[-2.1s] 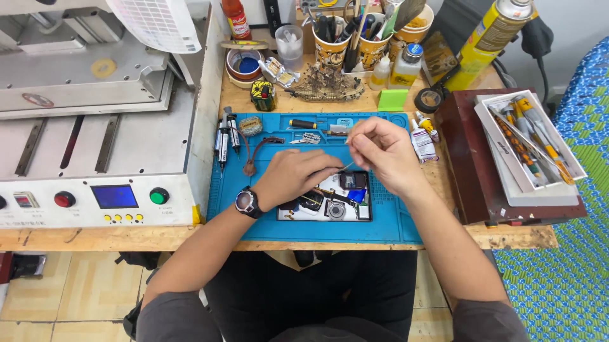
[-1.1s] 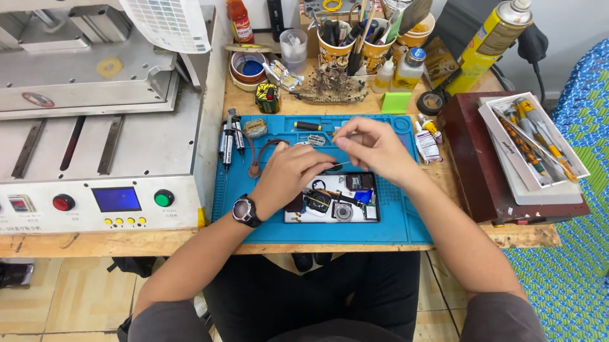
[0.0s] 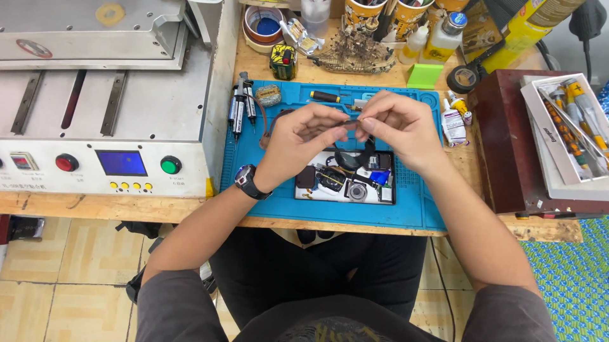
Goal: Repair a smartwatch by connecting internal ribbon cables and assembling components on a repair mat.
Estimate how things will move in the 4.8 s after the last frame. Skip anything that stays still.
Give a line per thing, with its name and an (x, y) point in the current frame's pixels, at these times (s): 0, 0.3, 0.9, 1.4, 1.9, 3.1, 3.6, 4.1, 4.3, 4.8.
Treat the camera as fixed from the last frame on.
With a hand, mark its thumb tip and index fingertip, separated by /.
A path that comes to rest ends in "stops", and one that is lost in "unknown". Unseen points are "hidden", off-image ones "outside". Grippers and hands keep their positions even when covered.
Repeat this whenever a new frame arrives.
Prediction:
black smartwatch with strap: (350, 155) (338, 143) (340, 136) (333, 142) (334, 143) (336, 143) (335, 149) (336, 149) (333, 148) (332, 146)
left hand: (343, 131)/(347, 115) (338, 121)/(344, 113) (339, 126)/(345, 105) (342, 132)/(344, 109) (345, 131)/(347, 112) (340, 126)/(345, 113) (340, 126)/(342, 117) (339, 122)/(343, 117) (337, 120)/(340, 119) (331, 119)/(322, 127)
right hand: (364, 122)/(362, 119) (353, 121)/(351, 119) (354, 121)/(352, 119) (352, 123)/(352, 124) (353, 122)/(355, 123) (349, 123)/(350, 124) (350, 125)/(349, 125) (348, 127)/(350, 127) (348, 128)/(350, 127) (352, 119)/(352, 121)

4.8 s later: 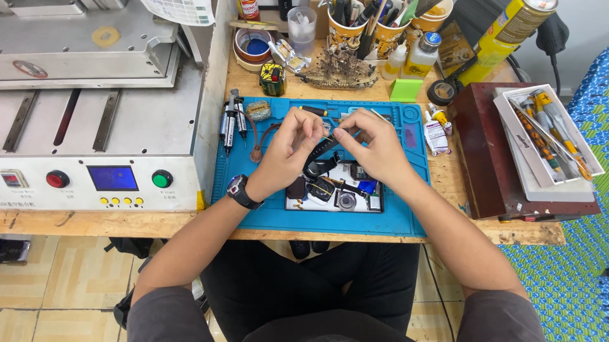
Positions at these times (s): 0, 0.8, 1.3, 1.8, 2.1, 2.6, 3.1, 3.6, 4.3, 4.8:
black smartwatch with strap: (319, 156) (322, 151) (327, 155) (332, 153) (331, 144) (340, 153) (329, 156) (324, 160) (317, 151) (318, 153)
thin yellow rubber band: (327, 139) (328, 128) (333, 135) (335, 140) (346, 144) (345, 139) (334, 142) (333, 141) (327, 146) (332, 142)
left hand: (316, 130)/(308, 137) (320, 137)/(316, 131) (324, 144)/(321, 151) (329, 153)/(331, 159) (342, 168)/(345, 167) (343, 166)/(342, 165) (326, 140)/(322, 114) (315, 132)/(318, 117) (321, 133)/(329, 125) (324, 141)/(332, 125)
right hand: (337, 131)/(337, 132) (343, 123)/(348, 131) (341, 127)/(345, 133) (344, 122)/(346, 129) (349, 115)/(349, 117) (346, 121)/(344, 128) (344, 138)/(329, 119) (350, 147)/(339, 136) (333, 167)/(327, 170) (331, 169)/(320, 163)

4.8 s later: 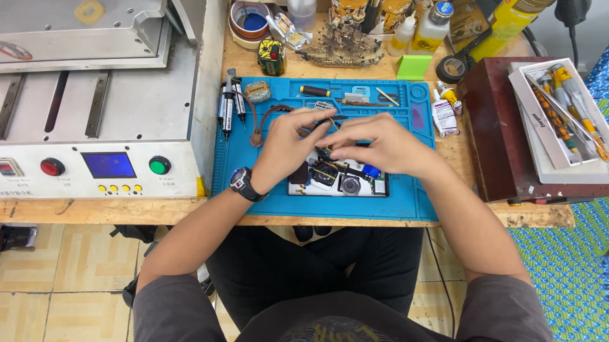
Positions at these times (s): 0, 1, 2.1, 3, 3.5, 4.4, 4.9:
black smartwatch with strap: (320, 135) (312, 147) (326, 153) (342, 139) (321, 134) (335, 128) (327, 147)
thin yellow rubber band: (334, 123) (336, 113) (355, 116) (375, 239) (311, 140) (322, 125) (328, 118)
left hand: (325, 122)/(334, 105) (324, 121)/(334, 113) (337, 130)/(349, 128) (344, 140)/(344, 138) (325, 116)/(323, 111) (335, 131)/(332, 117) (328, 128)/(316, 109)
right hand: (334, 152)/(322, 146) (343, 110)/(340, 106) (396, 82)/(391, 80) (376, 229)/(371, 234) (309, 190)/(303, 193) (315, 172)/(308, 175) (335, 113)/(333, 111)

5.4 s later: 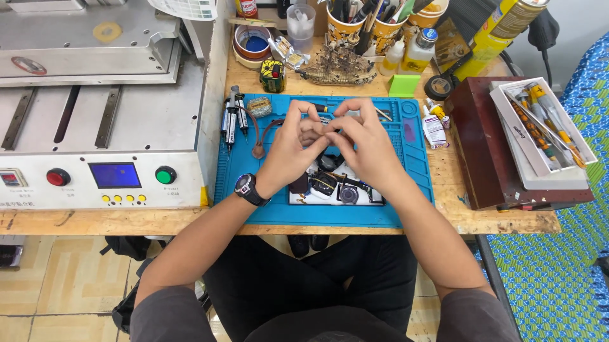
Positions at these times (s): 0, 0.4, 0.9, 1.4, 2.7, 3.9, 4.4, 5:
thin yellow rubber band: hidden hidden hidden (335, 146) (334, 142) stops
left hand: (329, 135)/(319, 121) (333, 138)/(322, 122) (331, 134)/(321, 124) (330, 134)/(328, 141) (327, 129)/(333, 128) (328, 127)/(330, 124) (317, 116)/(320, 115) (306, 109)/(305, 108)

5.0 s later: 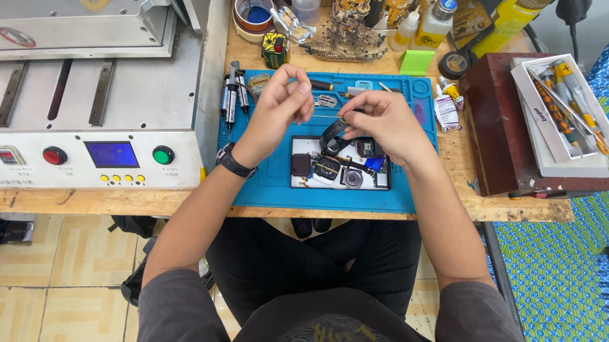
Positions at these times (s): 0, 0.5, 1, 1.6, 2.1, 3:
left hand: (307, 85)/(307, 83) (316, 111)/(323, 112) (316, 101)/(322, 106) (307, 90)/(314, 93) (335, 118)/(340, 118) (335, 117)/(340, 117)

